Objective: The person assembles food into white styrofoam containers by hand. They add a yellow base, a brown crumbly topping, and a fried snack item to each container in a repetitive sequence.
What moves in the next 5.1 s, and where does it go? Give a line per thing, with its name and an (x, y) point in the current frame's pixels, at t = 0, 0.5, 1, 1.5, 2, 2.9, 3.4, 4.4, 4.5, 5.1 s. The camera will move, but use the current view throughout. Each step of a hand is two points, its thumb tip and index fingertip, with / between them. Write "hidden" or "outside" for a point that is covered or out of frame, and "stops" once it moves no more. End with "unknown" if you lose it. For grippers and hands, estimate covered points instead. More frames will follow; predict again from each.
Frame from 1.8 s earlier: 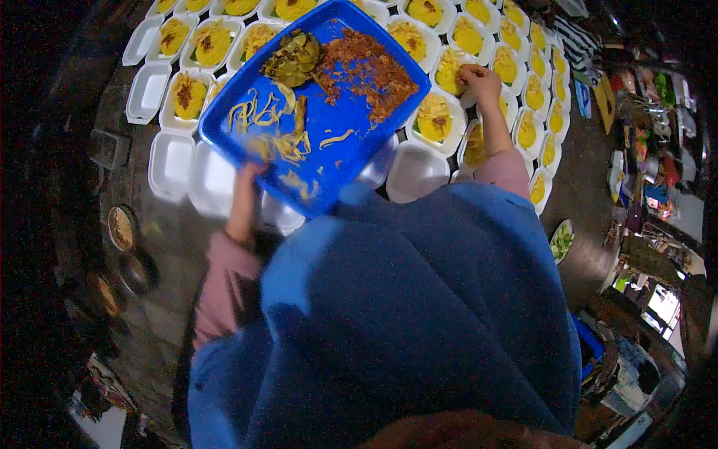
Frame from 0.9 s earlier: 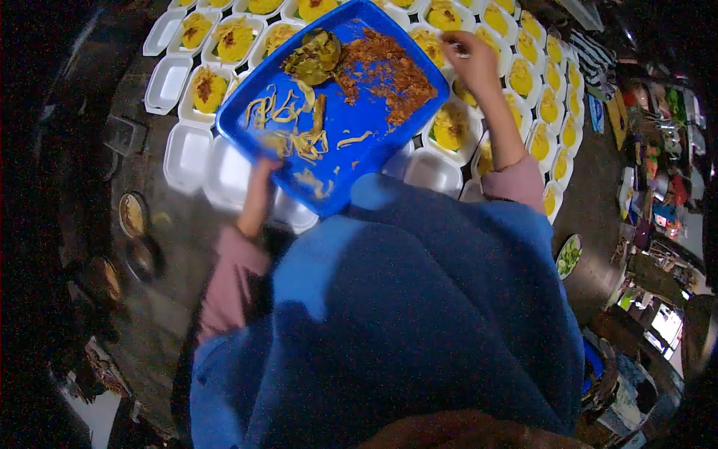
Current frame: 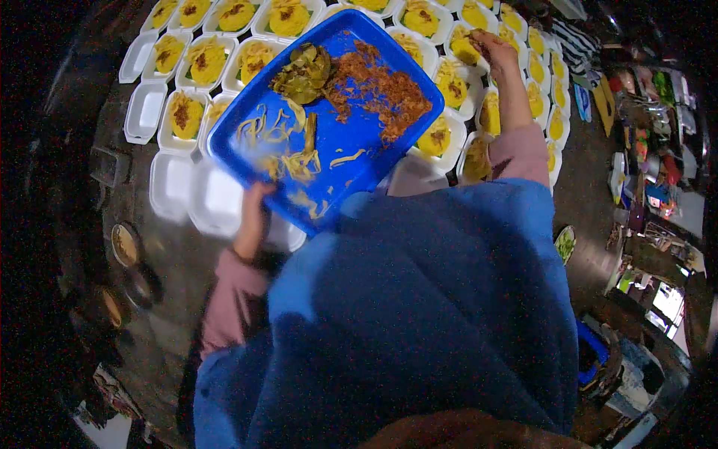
blue plastic tray: (325, 120) (316, 122) (302, 117) (297, 114) (308, 109) (352, 92) (356, 74) (344, 82) (341, 82) (352, 85)
pinch of brown crumbly topping: (476, 38) (481, 52) (488, 42) (512, 64) (509, 72) hidden hidden hidden hidden hidden
left hand: (265, 184)/(272, 175) (255, 192)/(262, 185) (245, 185)/(251, 181) (240, 188)/(245, 182) (242, 180)/(247, 177) (277, 137)/(287, 141) (276, 117)/(281, 113) (260, 142)/(265, 143) (257, 143)/(262, 144) (265, 137)/(271, 138)
right hand: (475, 35)/(473, 34) (478, 50)/(483, 49) (489, 37)/(489, 38) (510, 61)/(513, 70) (511, 66)/(513, 66) (417, 64)/(410, 45) (446, 38)/(441, 33) (497, 103)/(496, 99) (495, 102)/(495, 99) (504, 105)/(504, 100)

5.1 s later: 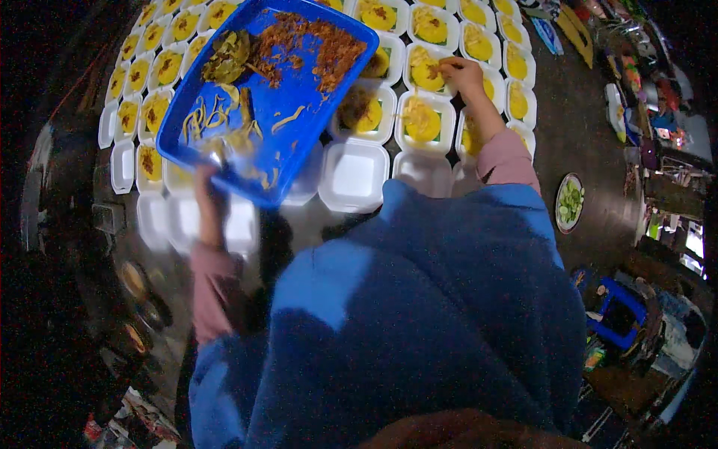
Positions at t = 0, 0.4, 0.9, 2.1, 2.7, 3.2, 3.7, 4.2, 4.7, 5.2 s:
blue plastic tray: (267, 99) (277, 91) (297, 101) (304, 102) (302, 98) (307, 98) (314, 98) (316, 98) (315, 96) (324, 100)
left hand: (204, 167)/(211, 166) (213, 162)/(219, 158) (235, 163)/(241, 160) (241, 162)/(249, 158) (239, 157)/(244, 155) (243, 155)/(250, 151) (249, 154)/(255, 147) (252, 151)/(257, 150) (250, 150)/(256, 143) (254, 155)/(264, 153)
right hand: (444, 67)/(444, 62) (433, 113)/(431, 109) (437, 92)/(437, 88) (429, 119)/(432, 113) (484, 118)/(483, 116) (488, 126)/(490, 124) (476, 141)/(476, 139) (469, 143)/(469, 138) stops

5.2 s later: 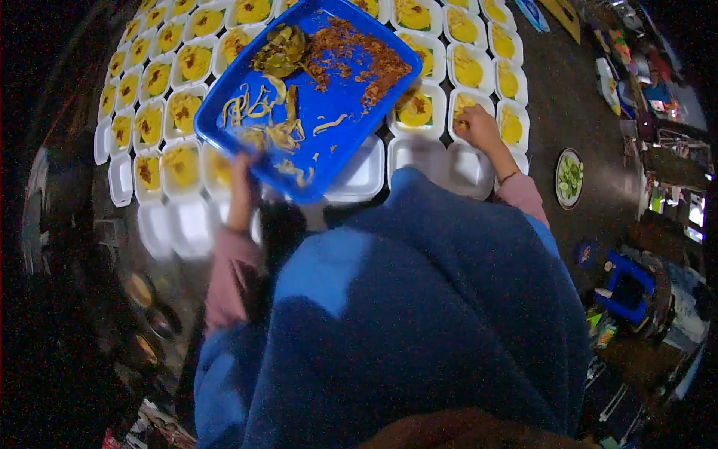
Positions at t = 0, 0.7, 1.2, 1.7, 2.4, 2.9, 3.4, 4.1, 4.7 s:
blue plastic tray: (307, 97) (333, 109) (381, 94) (356, 92) (334, 71) (337, 68) (368, 82) (381, 100) (359, 95)
left hand: (244, 157)/(254, 154) (271, 157)/(279, 153) (309, 139)/(315, 134) (289, 144)/(293, 135) (263, 131)/(268, 129) (267, 125)/(273, 120) (297, 134)/(303, 128) (313, 145)/(320, 144) (296, 146)/(304, 141)
right hand: (457, 127)/(462, 120) (407, 68)/(404, 47) (428, 79)/(423, 63) (484, 103)/(482, 97) (491, 111)/(490, 106) (517, 117)/(516, 113) (516, 82)/(516, 75) (464, 74)/(460, 71) (480, 59)/(480, 53)

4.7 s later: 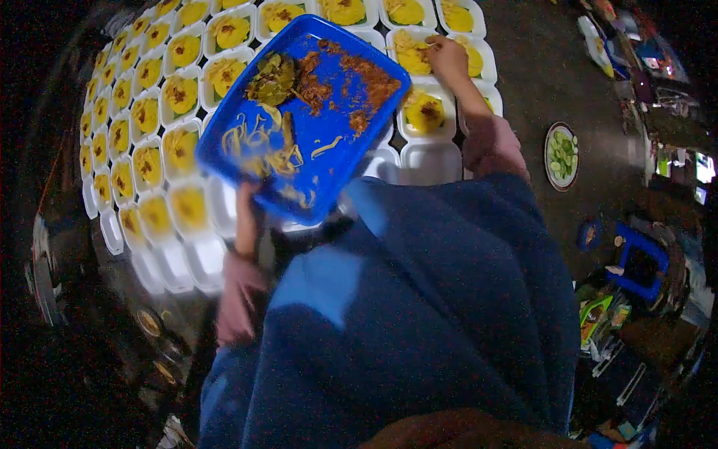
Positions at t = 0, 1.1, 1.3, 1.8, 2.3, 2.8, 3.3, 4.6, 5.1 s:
blue plastic tray: (303, 118) (334, 117) (331, 114) (298, 105) (287, 105) (237, 115) (234, 120) (248, 114) (303, 119)
pinch of brown crumbly topping: hidden (429, 59) (479, 54) (475, 57) (480, 60) (424, 9) hidden hidden hidden
left hand: (250, 184)/(258, 176) (274, 180)/(284, 175) (270, 180)/(278, 174) (244, 176)/(250, 169) (233, 179)/(239, 172) (202, 197)/(205, 188) (196, 203)/(200, 190) (204, 198)/(207, 189) (253, 190)/(261, 182)
right hand: (431, 48)/(431, 41) (441, 69)/(435, 58) (483, 51)/(480, 47) (475, 55)/(476, 50) (481, 57)/(482, 53) (432, 2)/(430, 3) (418, 6)/(420, 2) (488, 3)/outside (350, 96)/(351, 81)

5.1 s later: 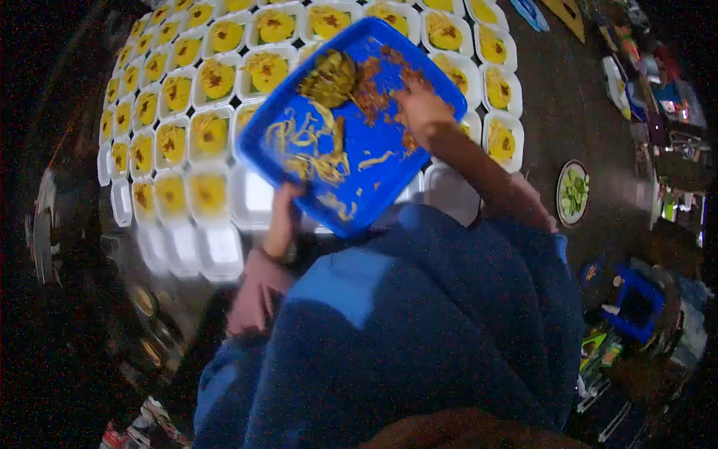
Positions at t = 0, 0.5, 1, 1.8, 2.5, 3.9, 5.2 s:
blue plastic tray: (351, 127) (347, 136) (341, 149) (336, 127) (115, 260) hidden (665, 217)
left hand: (294, 187)/(301, 180) (300, 199)/(310, 194) (309, 205)/(310, 186) (300, 189)/(307, 182) (115, 383)/(127, 389) unknown
right hand: (399, 113)/(400, 98) (406, 131)/(401, 119) (412, 106)/(411, 95) (395, 108)/(389, 97) (73, 263)/(72, 223) unknown

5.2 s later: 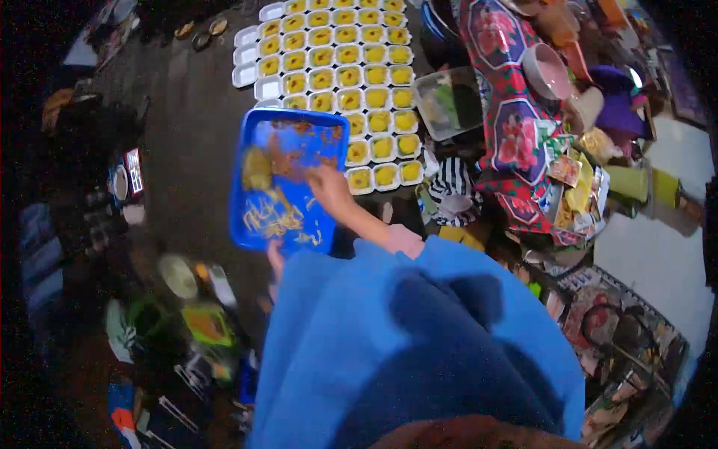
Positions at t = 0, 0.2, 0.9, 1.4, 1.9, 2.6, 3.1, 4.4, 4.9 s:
blue plastic tray: (288, 182) (293, 191) (309, 153) (307, 163) (275, 191) (274, 194) hidden (269, 190) (275, 177)
pinch of brown crumbly topping: (309, 175) (315, 175) (390, 123) (386, 64) (392, 51) (402, 49) (414, 54) hidden hidden
left hand: (281, 241)/(284, 237) (297, 244)/(298, 243) (322, 186)/(319, 178) (328, 203)/(321, 202) (306, 228)/(301, 226) (305, 231)/(301, 225) unknown
right hand: (317, 180)/(314, 176) (318, 178)/(315, 173) (392, 117)/(390, 116) (390, 59)/(390, 58) (389, 51)/(392, 48) (400, 47)/(403, 45) (418, 52)/(420, 50) (397, 68)/(399, 65) (413, 69)/(413, 66)

